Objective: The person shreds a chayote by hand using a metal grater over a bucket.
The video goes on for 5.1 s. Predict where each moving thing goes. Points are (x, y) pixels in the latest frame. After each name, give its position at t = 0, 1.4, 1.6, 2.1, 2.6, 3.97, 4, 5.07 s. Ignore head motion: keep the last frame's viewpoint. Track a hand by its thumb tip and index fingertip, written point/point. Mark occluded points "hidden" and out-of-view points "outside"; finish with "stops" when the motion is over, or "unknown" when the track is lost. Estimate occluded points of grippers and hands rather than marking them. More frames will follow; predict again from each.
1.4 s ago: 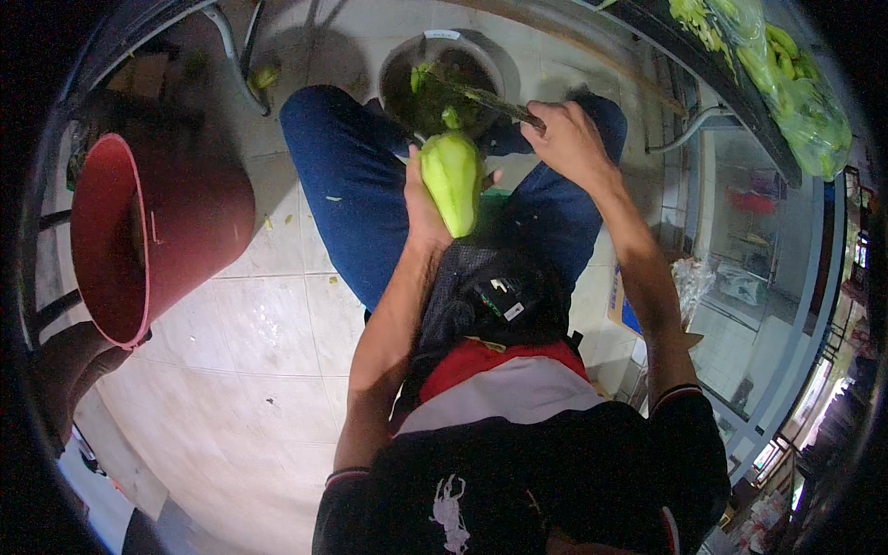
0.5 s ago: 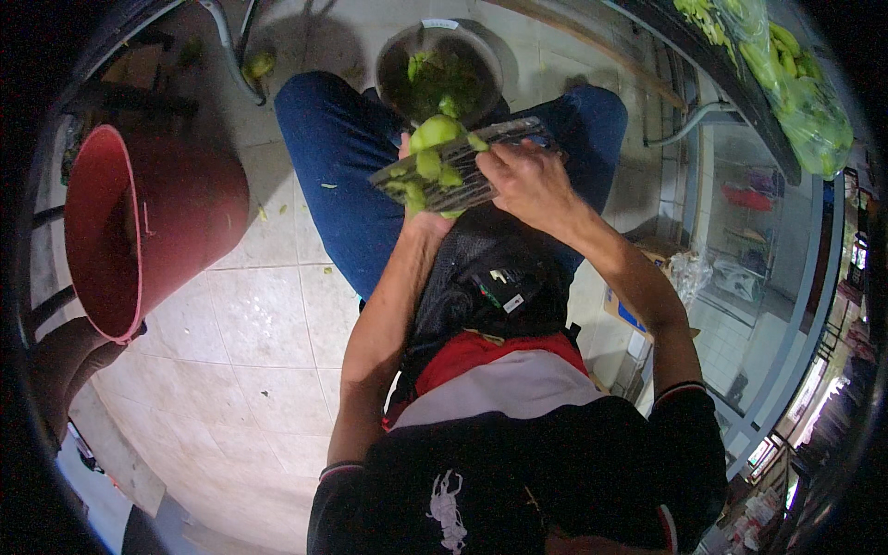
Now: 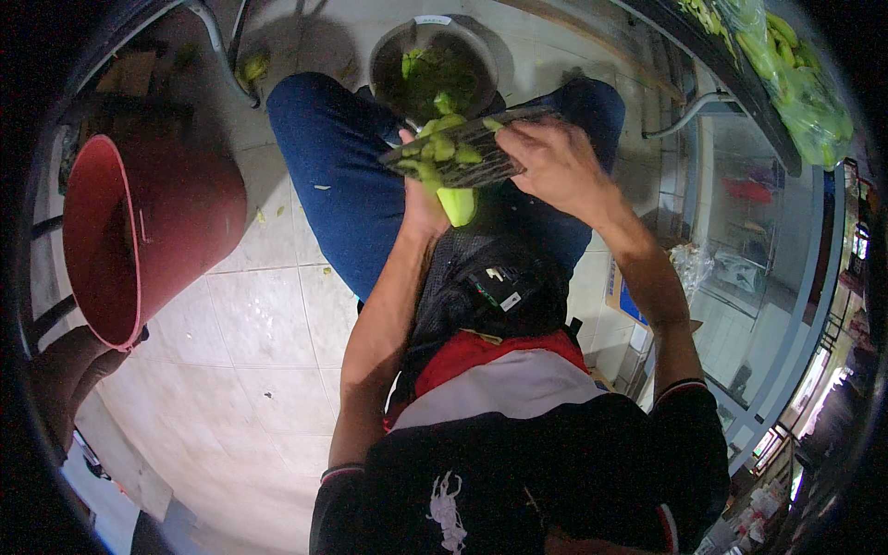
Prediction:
green chayote: (452, 178) (467, 171) (461, 166) (449, 142) (443, 142) (439, 177) (441, 177) (453, 173)
wide metal cleaver: (465, 151) (495, 125) (497, 126) (470, 165) (458, 159) (469, 144) (470, 141) (469, 170)
left hand: (398, 135)/(457, 126) (460, 151)/(470, 133) (463, 149)/(475, 133) (409, 135)/(453, 124) (399, 143)/(440, 129) (396, 144)/(438, 126) (397, 143)/(441, 124) (417, 163)/(447, 151)
right hand: (512, 163)/(507, 137) (536, 148)/(544, 134) (534, 149)/(544, 141) (513, 185)/(513, 158) (501, 181)/(490, 152) (502, 163)/(500, 142) (504, 159)/(501, 139) (523, 186)/(515, 161)

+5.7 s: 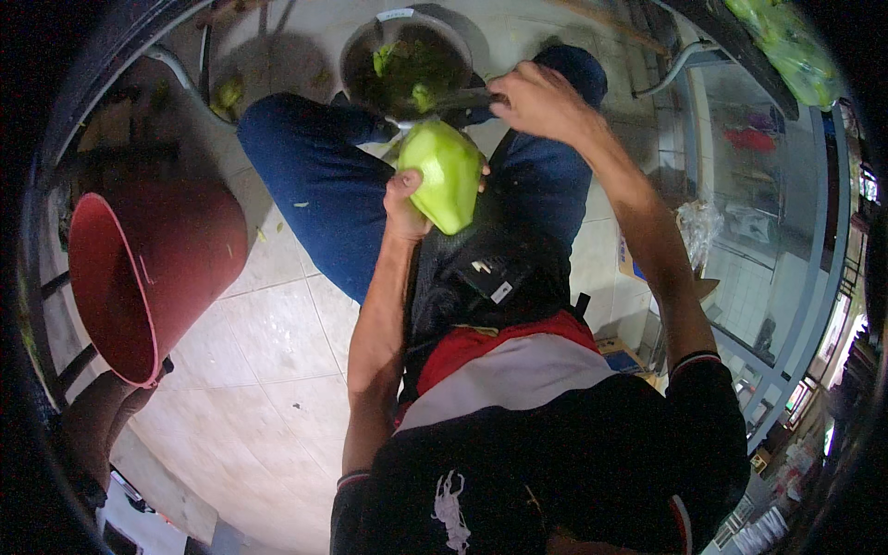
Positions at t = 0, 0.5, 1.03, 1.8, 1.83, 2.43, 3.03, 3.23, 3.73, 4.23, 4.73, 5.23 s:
green chayote: (441, 172) (418, 143) (415, 149) (416, 146) (416, 146) (439, 177) (435, 170) (447, 165) (442, 149) (447, 160) (447, 166) (447, 155)
wide metal cleaver: (451, 104) (446, 162) (440, 174) (441, 169) (441, 169) (459, 141) (460, 113) (471, 118) (460, 168) (475, 102) (464, 156) (482, 155)
left hand: (411, 170)/(456, 134) (376, 144)/(418, 125) (372, 144)/(413, 128) (378, 149)/(415, 129) (379, 148)/(416, 128) (410, 164)/(443, 131) (429, 176)/(439, 134) (449, 188)/(443, 133) (455, 184)/(447, 135) (469, 187)/(449, 134) (490, 193)/(452, 131) (483, 191)/(447, 132)
right hand: (494, 110)/(490, 93) (496, 161)/(488, 142) (484, 169)/(483, 166) (491, 166)/(482, 151) (491, 166)/(482, 151) (521, 145)/(507, 119) (511, 119)/(498, 97) (526, 129)/(512, 100) (524, 169)/(515, 146) (527, 113)/(516, 89) (512, 152)/(500, 125) (539, 162)/(517, 135)

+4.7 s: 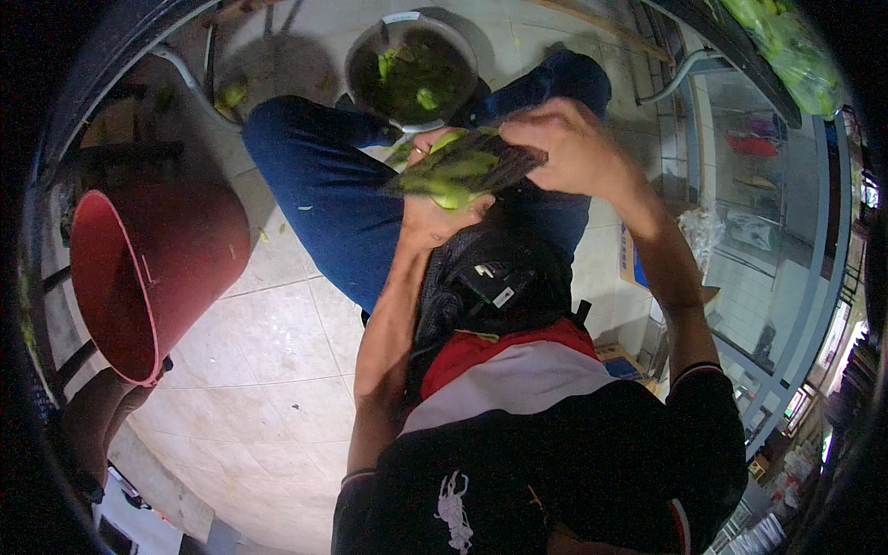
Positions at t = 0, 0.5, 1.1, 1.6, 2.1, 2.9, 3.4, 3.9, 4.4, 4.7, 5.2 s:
green chayote: (452, 172) (452, 161) (452, 177) (450, 166) (428, 148) (455, 154) (457, 163) (442, 156) (430, 164) (427, 149) (420, 148)
wide metal cleaver: (469, 162) (486, 162) (476, 154) (490, 130) (509, 83) (481, 179) (487, 153) (503, 111) (475, 140) (447, 181) (448, 170)
left hand: (495, 200)/(457, 137) (487, 198)/(453, 138) (487, 202)/(458, 137) (476, 174)/(443, 130) (410, 155)/(414, 114) (477, 166)/(446, 126) (492, 182)/(454, 137) (435, 144)/(439, 125) (386, 136)/(429, 121) (376, 134)/(433, 123) (373, 140)/(426, 130)
right hand: (517, 159)/(506, 132) (544, 170)/(522, 142) (533, 152)/(516, 127) (539, 137)/(531, 106) (518, 117)/(546, 137) (530, 182)/(527, 170) (536, 154)/(529, 132) (534, 143)/(543, 124) (525, 158)/(524, 138) (493, 174)/(494, 173) (492, 165)/(488, 161)

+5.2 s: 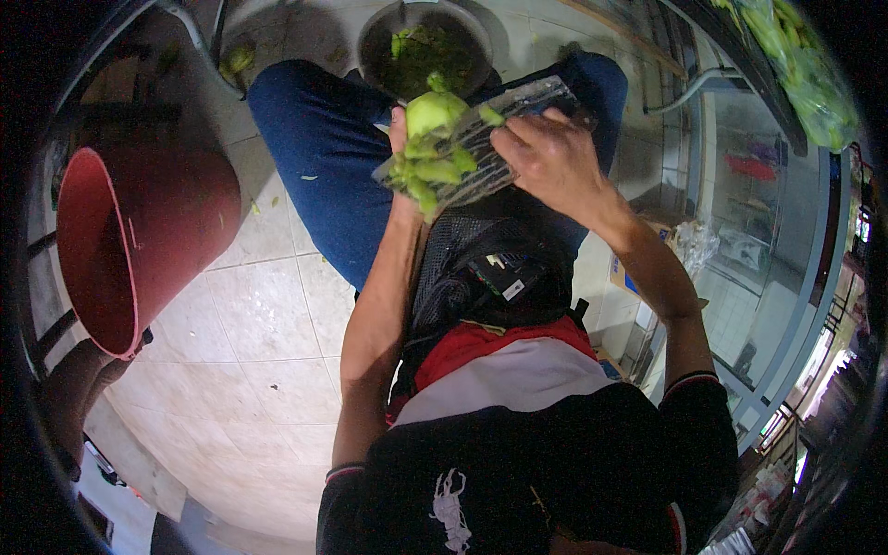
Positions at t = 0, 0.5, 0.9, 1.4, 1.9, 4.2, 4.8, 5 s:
green chayote: (436, 126) (440, 133) (440, 152) (446, 143) (463, 163) (456, 124) (454, 121) (462, 122)
wide metal cleaver: (466, 151) (463, 155) (481, 118) (489, 153) (505, 86) (528, 83) (482, 142) (508, 81)
left hand: (388, 113)/(444, 108) (393, 116)/(449, 108) (386, 117)/(450, 112) (430, 150)/(444, 125) (451, 165)/(480, 129) (497, 150)/(439, 86) (471, 133)/(447, 98) (407, 111)/(447, 91)
right hand: (512, 151)/(509, 146) (522, 158)/(514, 137) (538, 132)/(521, 98) (547, 158)/(534, 133) (547, 108)/(539, 81) (547, 110)/(561, 109) (540, 142)/(528, 123) (536, 109)/(546, 103)

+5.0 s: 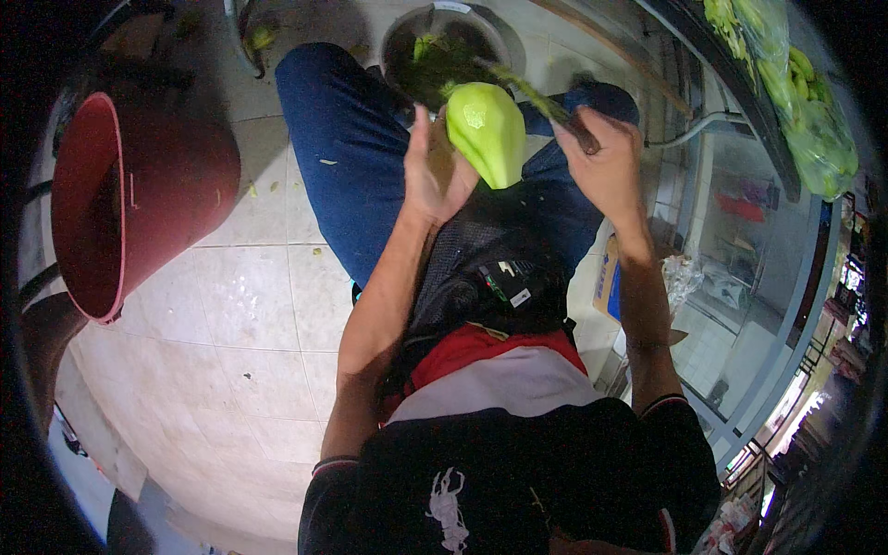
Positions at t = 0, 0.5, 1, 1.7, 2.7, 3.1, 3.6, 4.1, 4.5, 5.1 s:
green chayote: (487, 132) (482, 145) (474, 147) (493, 133) (498, 145) (509, 151) (482, 145) (454, 137) (457, 138) (463, 141)
wide metal cleaver: (538, 100) (550, 85) (556, 101) (514, 168) (512, 180) (589, 109) (580, 111) (491, 205) (524, 147) (522, 140)
left hand: (438, 113)/(477, 100) (423, 109)/(482, 93) (425, 107)/(489, 97) (511, 158)/(494, 113) (516, 164)/(497, 111) (532, 182)/(500, 115) (495, 145)/(482, 109) (402, 104)/(469, 105) (402, 108)/(462, 100) (412, 103)/(464, 102)
right hand: (561, 130)/(570, 127) (561, 117)/(575, 136) (566, 126)/(579, 132) (568, 182)/(565, 163) (573, 188)/(563, 161) (611, 148)/(612, 121) (597, 138)/(603, 132) (547, 212)/(542, 194) (552, 179)/(563, 162) (548, 173)/(563, 165)

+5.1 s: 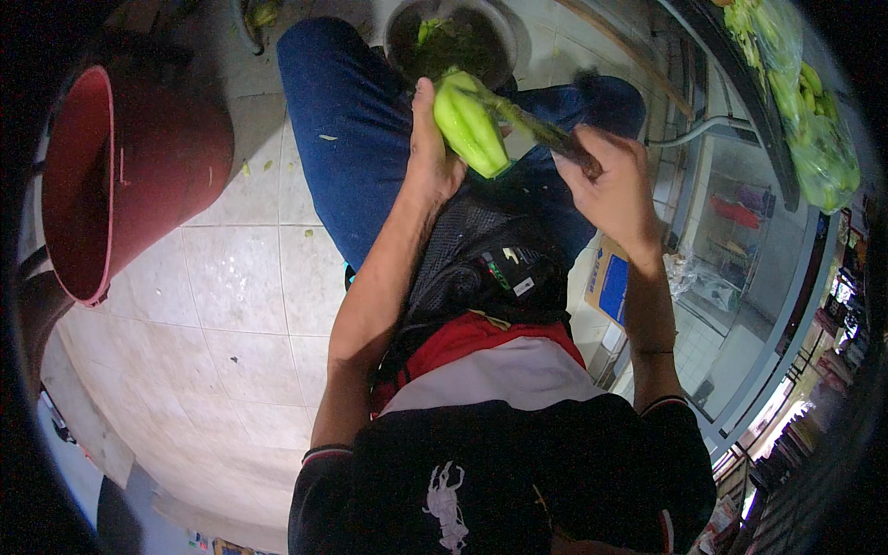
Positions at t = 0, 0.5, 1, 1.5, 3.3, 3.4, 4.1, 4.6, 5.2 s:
wide metal cleaver: (533, 125) (548, 119) (557, 124) (528, 114) (547, 147) (548, 150) (564, 164) (568, 179) (553, 122)
left hand: (419, 82)/(473, 84) (428, 82)/(469, 76) (427, 84)/(441, 65) (430, 85)/(452, 70) (426, 87)/(447, 75) (426, 87)/(446, 75) (427, 87)/(442, 75) (427, 87)/(443, 74) (447, 88)/(431, 78)
right hand: (557, 160)/(574, 154) (571, 155)/(587, 153) (589, 130)/(590, 128) (553, 96)/(557, 121) (572, 136)/(570, 154) (573, 138)/(574, 158) (584, 151)/(591, 151) (586, 173)/(589, 159) (583, 157)/(588, 149)

